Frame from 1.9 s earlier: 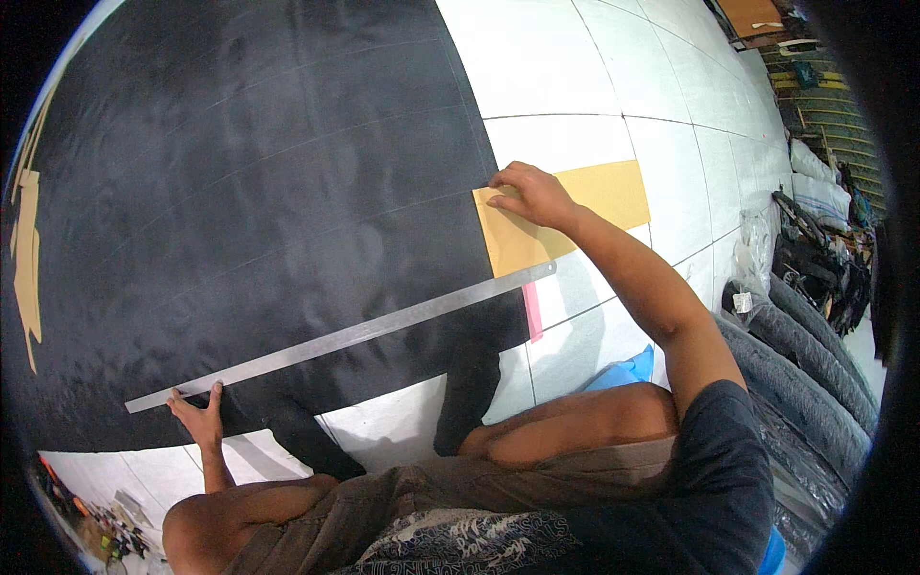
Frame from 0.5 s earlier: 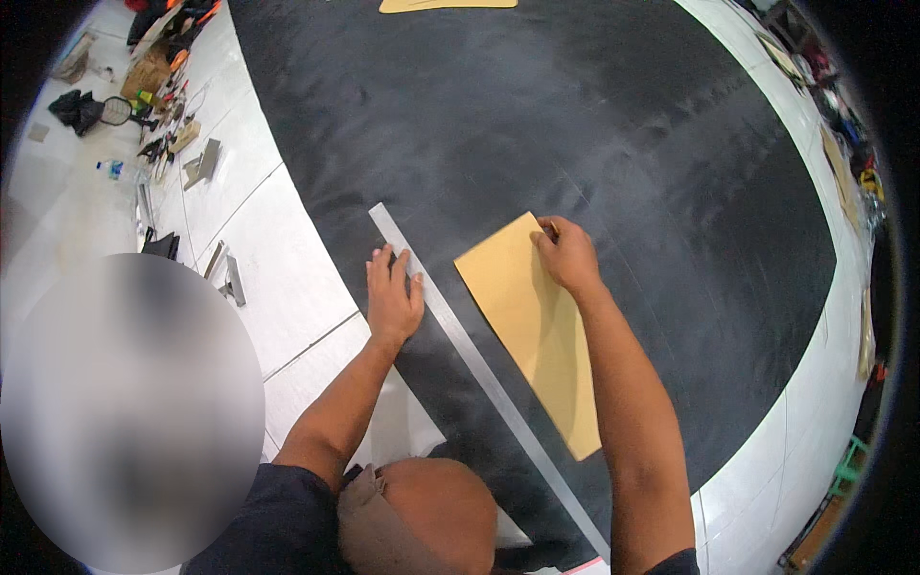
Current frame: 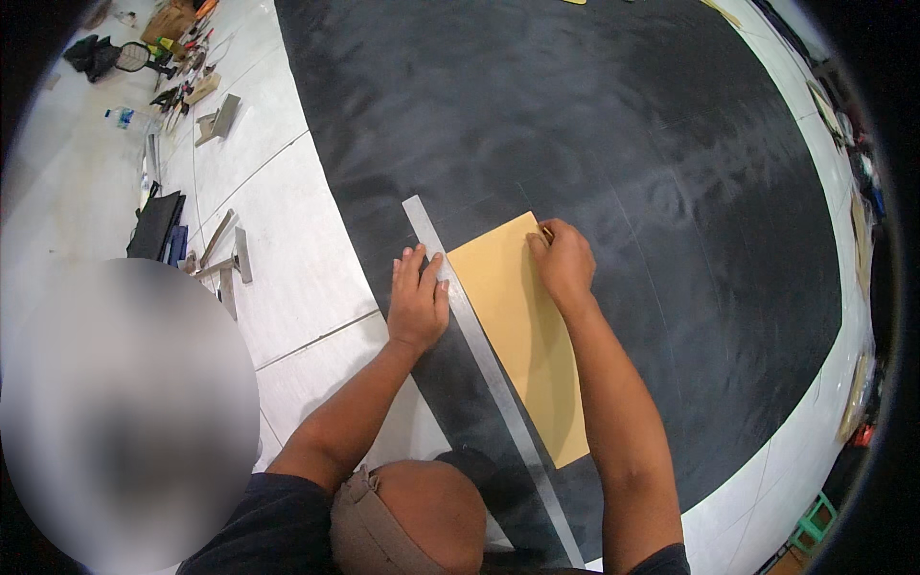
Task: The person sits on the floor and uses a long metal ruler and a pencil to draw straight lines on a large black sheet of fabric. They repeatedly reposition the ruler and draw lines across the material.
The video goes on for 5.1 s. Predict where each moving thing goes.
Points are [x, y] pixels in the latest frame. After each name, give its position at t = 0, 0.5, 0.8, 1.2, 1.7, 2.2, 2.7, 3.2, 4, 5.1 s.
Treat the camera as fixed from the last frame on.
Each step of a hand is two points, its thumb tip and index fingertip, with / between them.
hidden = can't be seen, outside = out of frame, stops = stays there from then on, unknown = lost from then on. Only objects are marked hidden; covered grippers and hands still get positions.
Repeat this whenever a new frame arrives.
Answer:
long metal ruler: [493, 377] [494, 377] [492, 375] [494, 376] [495, 386] [494, 412] [490, 402] [493, 404] [499, 409] [487, 364]
rectangular yellow cardboard template: [526, 331] [528, 319] [529, 312] [535, 315] [598, 424] [630, 563] outside outside [650, 552] [679, 535]
pencil: [546, 233] [545, 236] [545, 235] [545, 236] [595, 306] [650, 522] [634, 529] [632, 528] [670, 511] [446, 226]
left hand: [441, 285]/[435, 256] [442, 286]/[436, 256] [444, 285]/[433, 258] [444, 285]/[434, 259] [440, 280]/[429, 251] [434, 293]/[411, 223] [432, 276]/[410, 204] unknown
right hand: [534, 236]/[544, 227] [534, 238]/[544, 231] [533, 237]/[544, 230] [534, 238]/[543, 230] [580, 313]/[591, 305] [638, 523]/[645, 521] [625, 528]/[635, 524] [622, 527]/[634, 522] [666, 508]/[676, 507] [452, 226]/[452, 221]

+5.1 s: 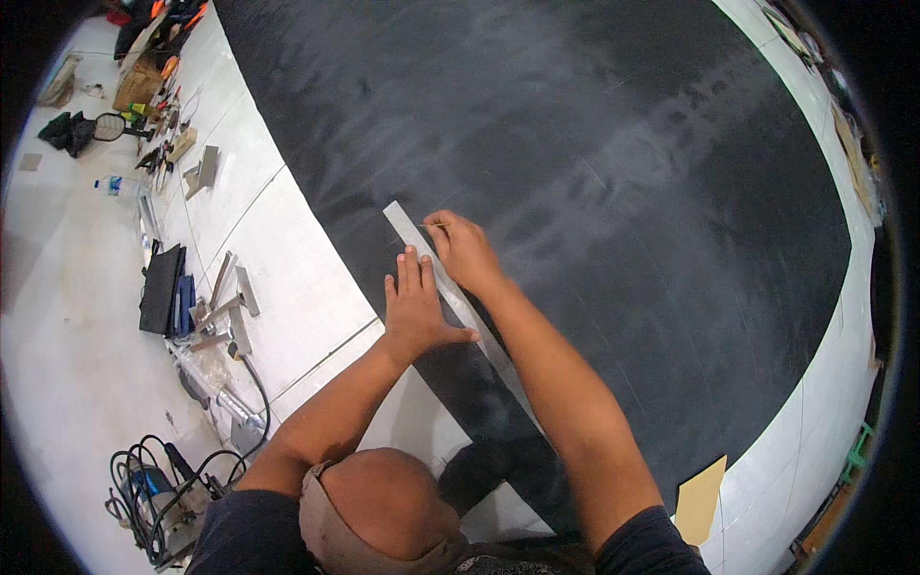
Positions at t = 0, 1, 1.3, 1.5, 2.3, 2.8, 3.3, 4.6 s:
long metal ruler: [494, 354] [506, 368] [516, 386] [519, 386] [515, 384] [515, 395] [504, 399] [519, 406]
pencil: [427, 227] hidden hidden hidden hidden hidden [606, 515] hidden
left hand: [473, 335]/[421, 258] [472, 336]/[422, 254] [469, 333]/[416, 251] [467, 328]/[416, 247] [451, 306]/[406, 233] [440, 293]/[403, 226] [417, 275]/[383, 212] [441, 309]/[397, 236]
right hand: [432, 226]/[432, 221] [456, 300]/[453, 285] [492, 352]/[485, 339] [554, 438]/[550, 427] [598, 506]/[595, 492] [613, 531]/[615, 518] [609, 522]/[611, 515] [609, 531]/[613, 524]

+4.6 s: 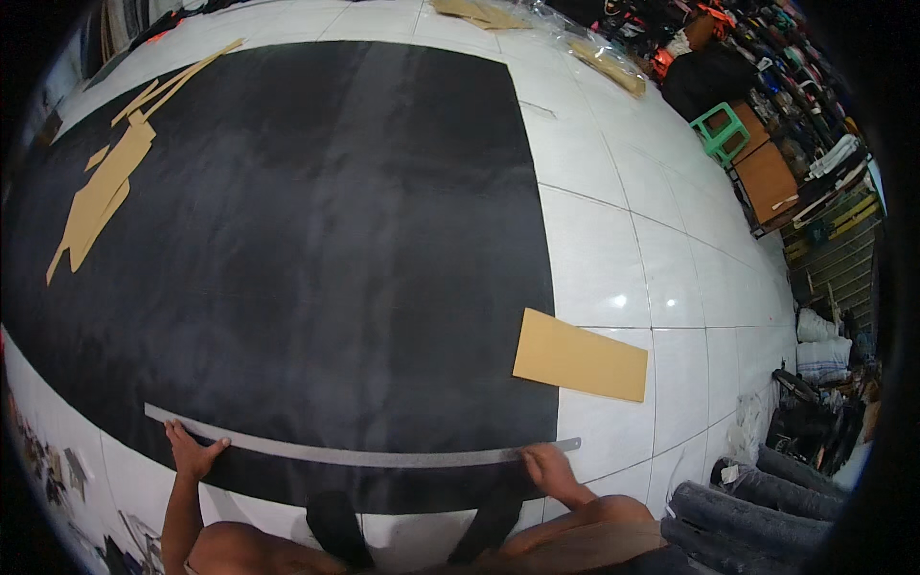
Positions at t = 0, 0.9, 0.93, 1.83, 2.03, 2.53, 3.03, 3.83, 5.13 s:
long metal ruler: [352, 459] [312, 449] [315, 448] [311, 448] [324, 447] [364, 481] [409, 377] [177, 213] hidden
pencil: hidden hidden hidden hidden hidden [502, 464] [527, 508] outside hidden
left hand: [224, 445]/[171, 423] [229, 439]/[173, 418] [231, 439]/[174, 417] [236, 438]/[178, 417] [231, 438]/[176, 417] [209, 457]/[189, 453] [282, 425]/[264, 398] unknown
right hand: [524, 460]/[521, 453] [401, 459]/[385, 455] [384, 459]/[368, 454] [461, 455]/[449, 452] [503, 436]/[493, 429] [498, 471]/[498, 457] [478, 378]/[484, 348] outside unknown

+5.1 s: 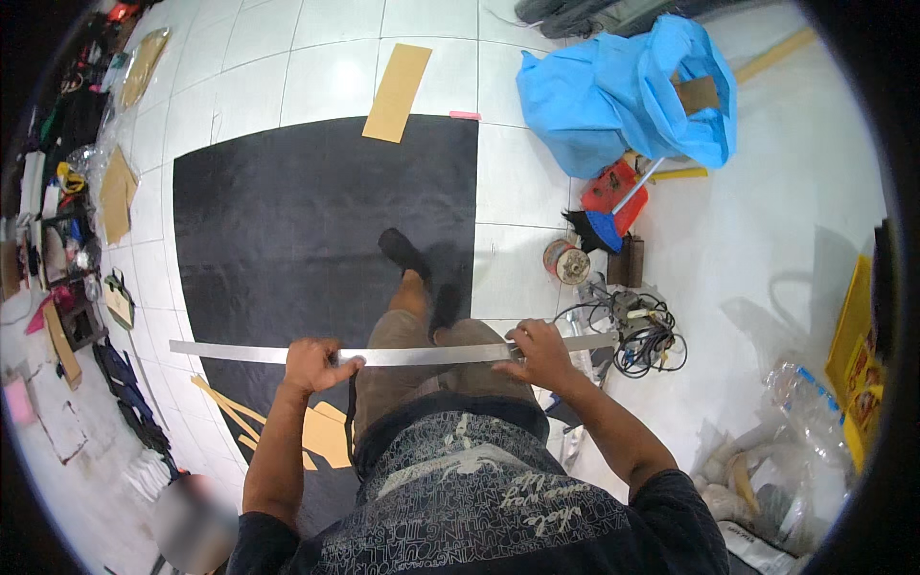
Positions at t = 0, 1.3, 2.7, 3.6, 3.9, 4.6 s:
long metal ruler: [402, 356] [297, 272] [292, 301] [299, 311] [306, 305] [309, 301]
rectangular yellow cardboard template: [397, 92] [397, 92] [469, 104] [464, 103] stops
pencil: [513, 346] [415, 244] [482, 136] [478, 113] [478, 126] [473, 124]
left hand: [360, 362]/[332, 362] [308, 373]/[312, 396] [297, 415]/[302, 430] [294, 412]/[300, 424] [295, 411]/[303, 421] [303, 406]/[312, 422]
right hand: [497, 361]/[514, 341] [413, 249]/[417, 241] [484, 132]/[472, 121] [478, 113]/[471, 110] [479, 126]/[472, 118] [474, 123]/[468, 115]

